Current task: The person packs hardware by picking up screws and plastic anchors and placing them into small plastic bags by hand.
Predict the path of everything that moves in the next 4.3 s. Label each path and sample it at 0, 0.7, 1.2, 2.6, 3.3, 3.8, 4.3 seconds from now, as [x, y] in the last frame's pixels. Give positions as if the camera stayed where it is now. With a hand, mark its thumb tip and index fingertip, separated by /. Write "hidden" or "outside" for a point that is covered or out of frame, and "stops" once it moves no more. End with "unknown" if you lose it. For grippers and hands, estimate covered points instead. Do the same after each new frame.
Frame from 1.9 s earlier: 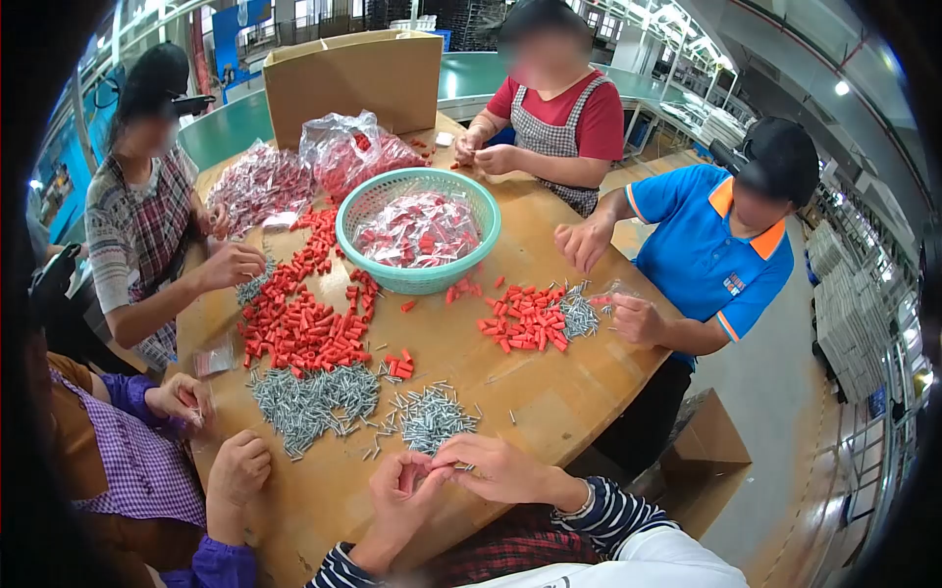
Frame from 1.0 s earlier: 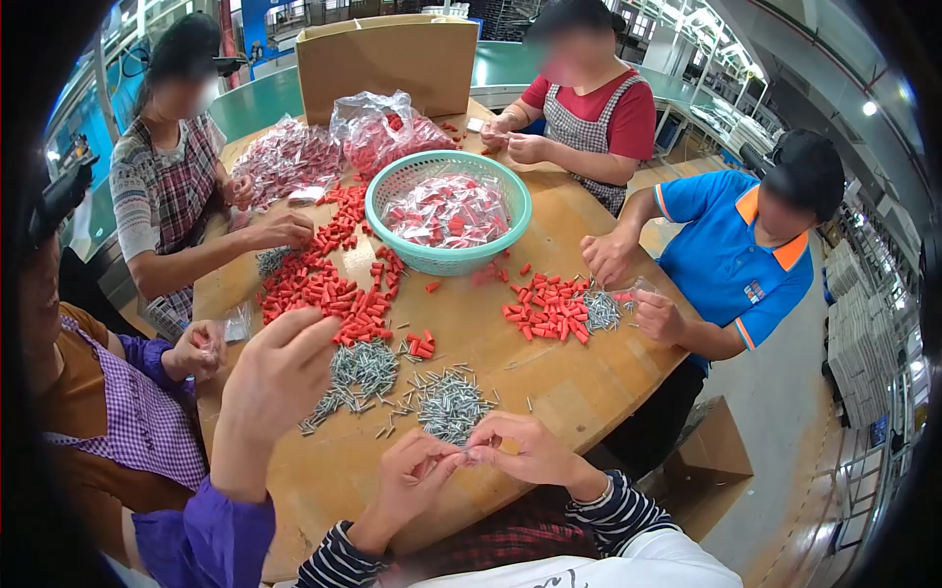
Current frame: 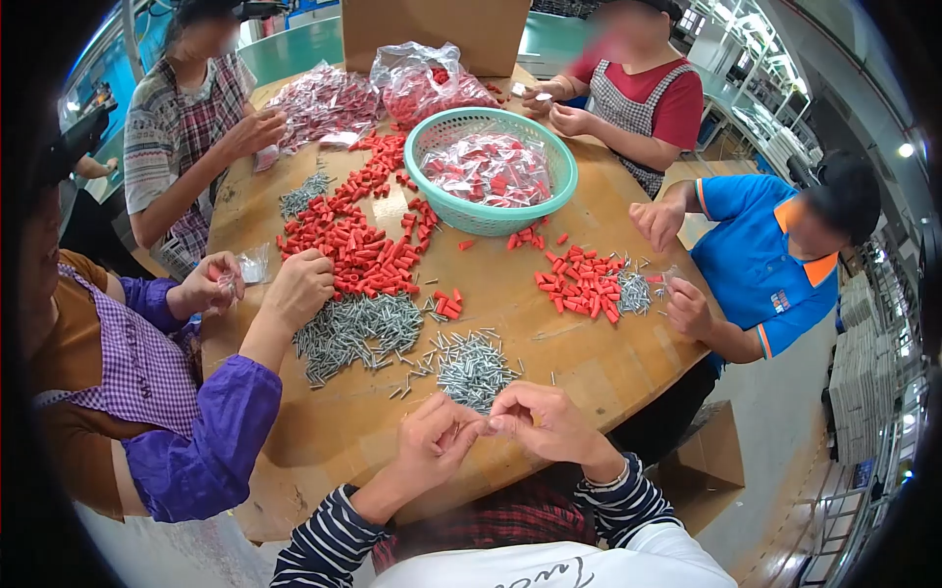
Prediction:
small clear plastic bag: [486, 425] [469, 412] [465, 413] [470, 425] [476, 409] [477, 416] [473, 419]
left hand: [481, 424]/[478, 415] [458, 411]/[468, 387] [450, 401]/[469, 386] [477, 428]/[462, 427] [464, 413]/[459, 410] [465, 421]/[462, 419] [469, 429]/[466, 427]
right hand: [495, 421]/[496, 418] [451, 425]/[449, 404] [472, 408]/[472, 401] [484, 429]/[481, 420] [489, 422]/[491, 417] [489, 415]/[489, 410] [487, 433]/[476, 415]

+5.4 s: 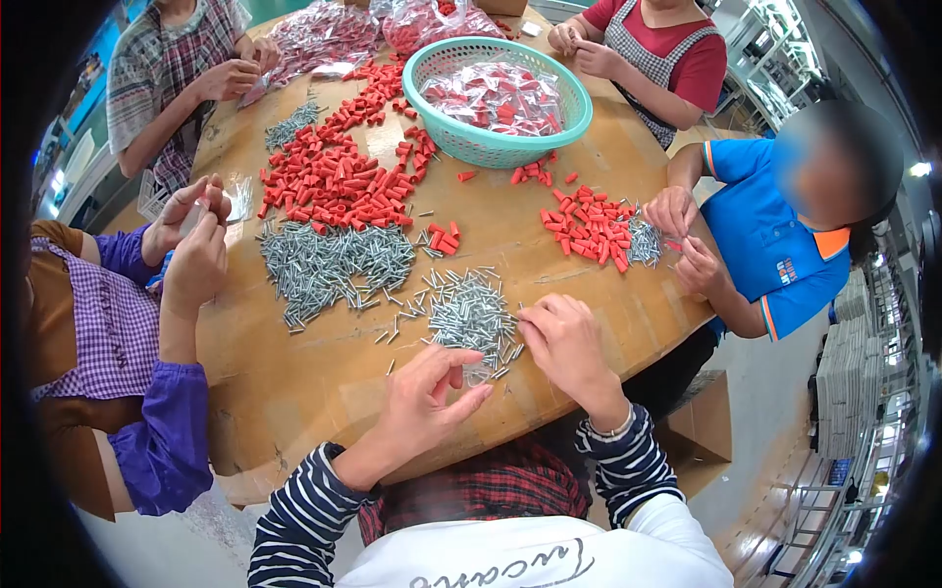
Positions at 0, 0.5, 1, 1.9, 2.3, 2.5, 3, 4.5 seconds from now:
pinch of silver screws: hidden [504, 327] [513, 332] [480, 368] [484, 374] [483, 378] [478, 377] hidden
red plastic wall anchors: hidden hidden [439, 244] [439, 244] [439, 244] [439, 244] [433, 241] [478, 369]
right hand: [525, 327]/[524, 317] [511, 332]/[512, 321] [523, 335]/[525, 328] [484, 382]/[483, 368] [499, 381]/[495, 365] [493, 380]/[490, 364] [443, 249]/[440, 235] [495, 373]/[489, 351]

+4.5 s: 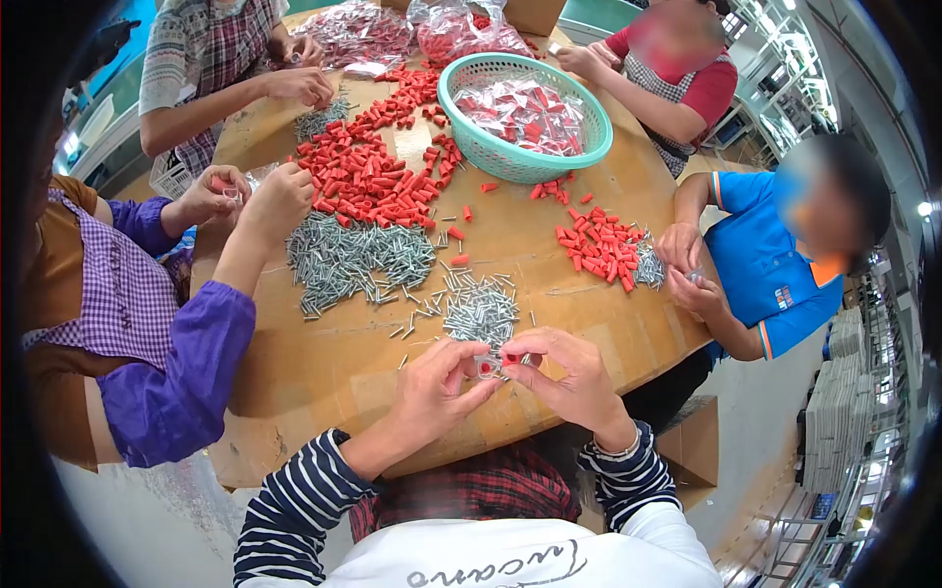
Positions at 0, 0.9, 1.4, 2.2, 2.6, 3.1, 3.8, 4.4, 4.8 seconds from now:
small clear plastic bag: hidden hidden hidden hidden hidden [477, 363] [489, 362] [495, 369] [498, 373]
left hand: [494, 384]/[486, 349] [491, 377]/[484, 356] [484, 371]/[486, 363] [485, 374]/[487, 361] [456, 341]/[466, 318] [465, 356]/[477, 331] [477, 363]/[482, 353] [478, 371]/[481, 367] [492, 381]/[480, 376]
right hand: [510, 371]/[506, 349] [507, 393]/[507, 374] [514, 369]/[516, 355] [500, 368]/[504, 363] [568, 236]/[566, 217] [454, 376]/[462, 360] [496, 358]/[501, 342] [501, 361]/[501, 358] [506, 367]/[507, 356]

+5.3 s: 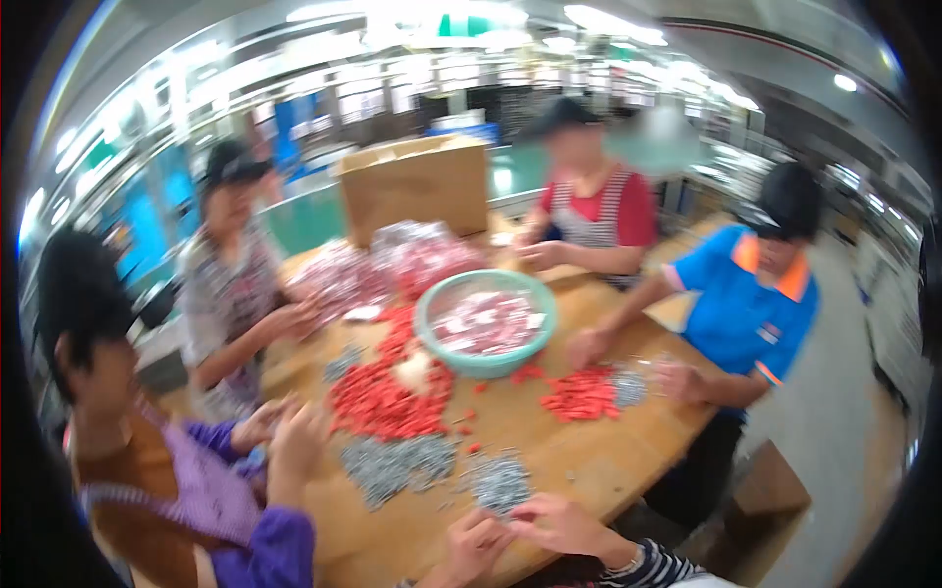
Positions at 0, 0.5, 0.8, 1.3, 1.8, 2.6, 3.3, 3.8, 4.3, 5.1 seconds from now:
left hand: [516, 533]/[497, 539] [524, 532]/[523, 525] [517, 525]/[518, 529] [510, 520]/[514, 525] [503, 518]/[502, 522] [499, 512]/[505, 513] [500, 515]/[498, 519] [510, 514]/[504, 527] [501, 515]/[498, 523] [499, 527]/[495, 527]
right hand: [512, 529]/[513, 520] [525, 523]/[527, 518] [520, 524]/[522, 513] [517, 511]/[514, 495] [523, 503]/[525, 486] [505, 524]/[507, 510] [508, 519]/[509, 511] [511, 512]/[518, 506] [507, 526]/[510, 520] [519, 537]/[515, 529]

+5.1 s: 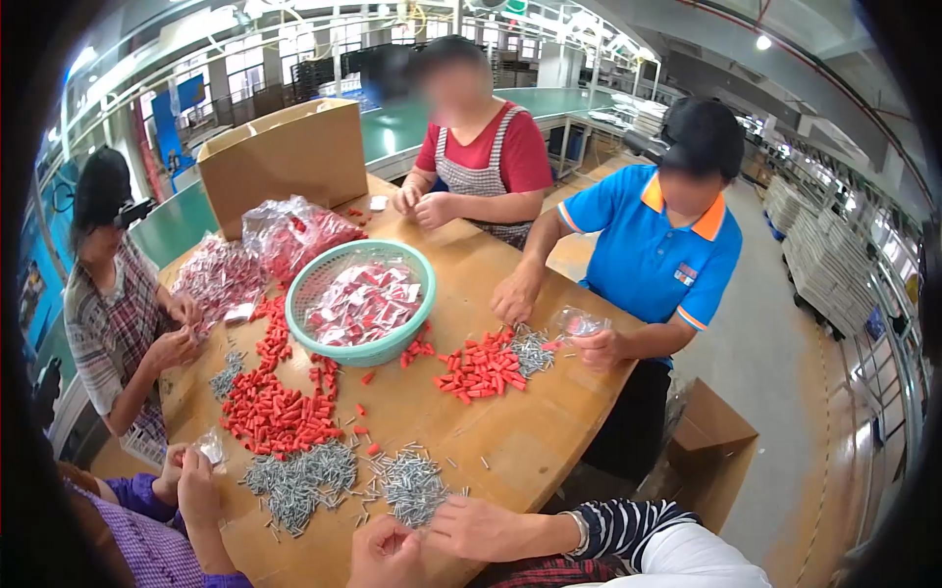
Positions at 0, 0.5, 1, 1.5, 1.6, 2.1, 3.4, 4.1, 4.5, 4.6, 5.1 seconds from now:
small clear plastic bag: [419, 532] [433, 523] [436, 529] [456, 543] [458, 544] [452, 540] [430, 521] stops
pinch of silver screws: hidden hidden hidden hidden hidden hidden [430, 508] [432, 524] stops
left hand: [422, 539]/[419, 540] [428, 536]/[421, 521] [441, 544]/[428, 516] [465, 556]/[455, 532] [468, 557]/[456, 535] [465, 550]/[449, 534] [445, 532]/[425, 519] stops
right hand: [448, 546]/[441, 538] [442, 531]/[438, 524] [457, 533]/[446, 527] [480, 544]/[462, 541] [483, 545]/[464, 541] [476, 499]/[462, 497] [435, 510]/[431, 503] [440, 523]/[431, 516] [426, 483]/[420, 475] [409, 465]/[403, 455] [370, 446]/[366, 438]

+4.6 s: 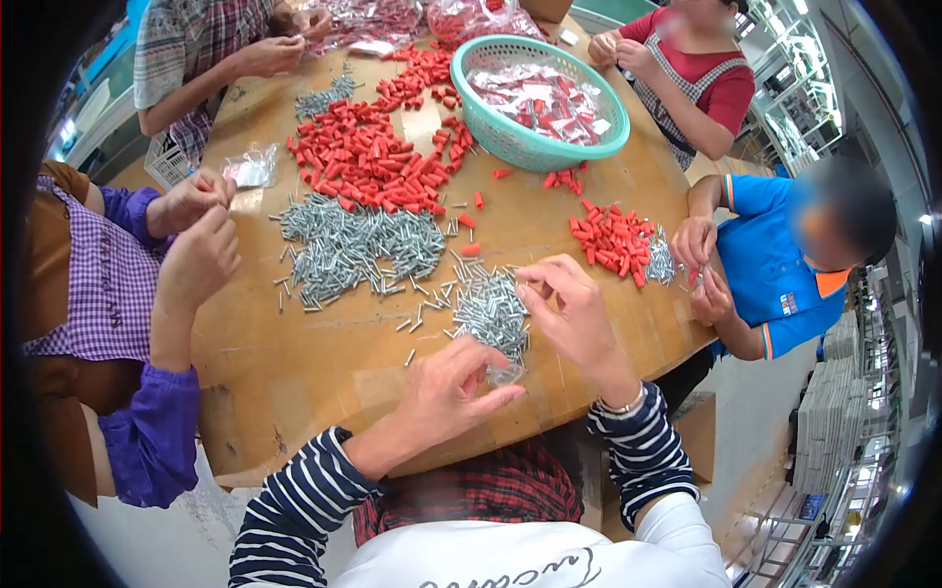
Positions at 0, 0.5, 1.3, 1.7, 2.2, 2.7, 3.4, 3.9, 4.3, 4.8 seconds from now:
small clear plastic bag: [506, 373] [503, 376] [491, 358] [495, 357] [498, 360] [498, 377] [508, 370] [502, 360] [492, 354] hidden
pinch of silver screws: [506, 376] [503, 378] [491, 360] [496, 359] [499, 360] hidden hidden hidden hidden hidden
red plastic wall anchors: [469, 251] [476, 241] [510, 335] [529, 350] [519, 355] hidden hidden [502, 363] hidden hidden
left hand: [515, 392]/[501, 366] [518, 393]/[500, 366] [503, 372]/[485, 343] [505, 374]/[487, 346] [506, 377]/[489, 352] [507, 381]/[482, 376] [500, 374]/[495, 366] [486, 363]/[485, 359] [484, 356]/[484, 341] [461, 322]/[464, 304]
right hand: [520, 292]/[521, 276] [473, 245]/[473, 234] [505, 346]/[497, 321] [518, 366]/[521, 338] [514, 372]/[518, 344] [503, 381]/[505, 370] [513, 377]/[516, 365] [518, 362]/[522, 352] [499, 344]/[503, 339] [603, 136]/[593, 128]

